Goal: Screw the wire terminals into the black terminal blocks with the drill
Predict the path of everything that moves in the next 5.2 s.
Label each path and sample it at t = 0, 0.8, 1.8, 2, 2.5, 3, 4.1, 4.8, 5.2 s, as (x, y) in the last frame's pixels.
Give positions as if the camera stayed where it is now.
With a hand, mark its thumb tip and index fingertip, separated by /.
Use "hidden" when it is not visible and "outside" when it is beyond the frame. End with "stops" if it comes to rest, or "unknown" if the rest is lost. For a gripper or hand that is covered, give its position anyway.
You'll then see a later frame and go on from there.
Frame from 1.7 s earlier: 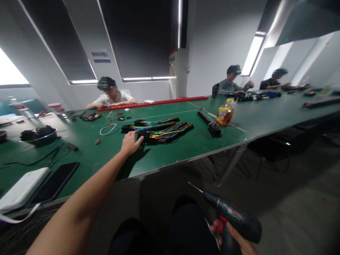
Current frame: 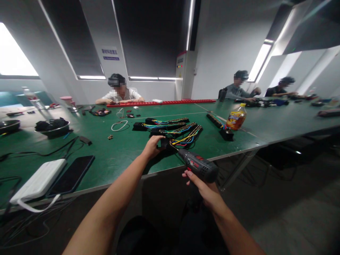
black and red cordless drill: (199, 166) (202, 157) (203, 160) (202, 159) (208, 159) (205, 160) (206, 162) (205, 165) (209, 168)
right hand: (188, 171)/(186, 170) (192, 166)/(193, 164) (194, 168)/(194, 164) (193, 168)/(194, 164) (198, 167)/(197, 162) (195, 168)/(196, 165) (196, 168)/(196, 166) (194, 167)/(192, 165) (198, 171)/(195, 170)

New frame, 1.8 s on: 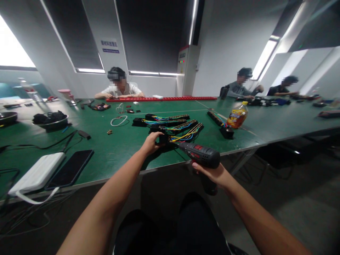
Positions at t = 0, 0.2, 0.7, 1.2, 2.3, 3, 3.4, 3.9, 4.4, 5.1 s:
black and red cordless drill: (202, 157) (201, 156) (207, 156) (204, 157) (206, 160) (204, 162) (209, 165) (199, 157) (201, 146) (203, 146)
right hand: (193, 164)/(193, 160) (192, 165)/(193, 160) (197, 163)/(196, 159) (194, 164)/(195, 161) (195, 165)/(195, 163) (194, 164)/(191, 162) (197, 168)/(194, 166) (187, 163)/(187, 161) (191, 155)/(192, 156) (193, 154)/(193, 155)

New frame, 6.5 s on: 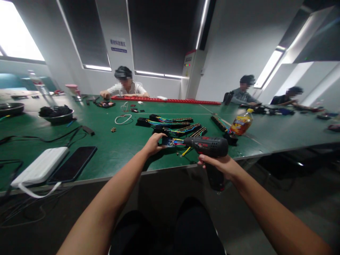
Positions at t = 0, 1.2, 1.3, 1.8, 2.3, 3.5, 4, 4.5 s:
black and red cordless drill: (211, 148) (208, 146) (209, 146) (210, 150) (205, 149) stops

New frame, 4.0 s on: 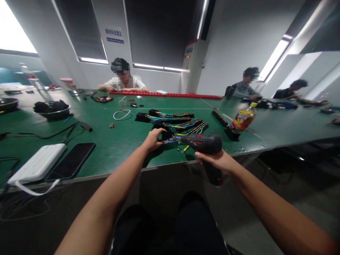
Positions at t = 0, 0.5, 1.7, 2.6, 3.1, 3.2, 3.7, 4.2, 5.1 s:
black and red cordless drill: (206, 145) (207, 146) (207, 140) (212, 143) (208, 152) (206, 154) (207, 156) (209, 162) (210, 167)
black terminal block: (166, 135) (167, 136) (166, 137) (165, 138) (165, 138) (165, 138) (165, 138) (164, 136) (158, 137)
left hand: (166, 142)/(167, 132) (166, 142)/(167, 133) (166, 143)/(166, 133) (166, 143)/(165, 134) (166, 143)/(165, 135) (166, 143)/(165, 135) (165, 143)/(163, 135) (162, 141)/(164, 132) (159, 142)/(157, 134)
right hand: (196, 154)/(196, 154) (196, 155)/(198, 156) (197, 151)/(198, 149) (204, 153)/(203, 152) (199, 160)/(199, 160) (197, 161)/(196, 160) (196, 160)/(193, 160) (198, 163)/(194, 165) (199, 169)/(195, 167)

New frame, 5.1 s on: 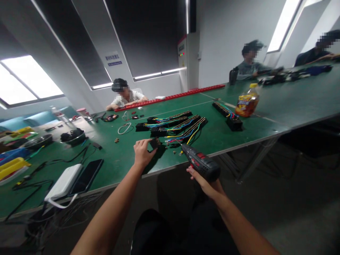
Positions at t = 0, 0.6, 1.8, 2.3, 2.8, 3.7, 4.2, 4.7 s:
black and red cordless drill: (203, 166) (234, 191) (234, 192) (238, 195) (238, 195) (247, 206) hidden hidden
black terminal block: (154, 144) (149, 151) stops
colored wire harness with black strip: (190, 132) (190, 132) (190, 132) (190, 132) (190, 134) (198, 124) stops
left hand: (155, 148)/(152, 141) (149, 154)/(147, 147) (166, 152)/(161, 136) (176, 149)/(168, 131) (176, 139)/(173, 134) (183, 127)/(181, 126) (176, 148)/(177, 146) (183, 144)/(185, 145)
right hand: (190, 170)/(190, 168) (215, 192)/(212, 189) (217, 194)/(213, 191) (221, 197)/(217, 195) (222, 197)/(216, 195) (241, 211)/(226, 204) unknown

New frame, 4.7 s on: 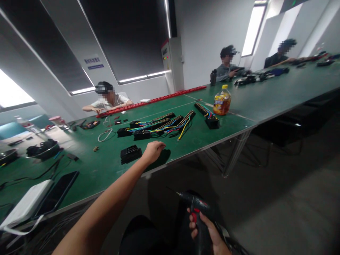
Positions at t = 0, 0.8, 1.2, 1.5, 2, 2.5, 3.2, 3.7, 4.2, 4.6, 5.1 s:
left hand: (164, 146)/(166, 147) (178, 138)/(178, 138) (178, 140)/(179, 139) (177, 140)/(179, 136) (148, 144)/(153, 144) (149, 148)/(150, 149) (165, 131)/(164, 130) (165, 132)/(165, 130) (164, 132)/(165, 131) (164, 132)/(164, 129) (156, 148)/(157, 145)

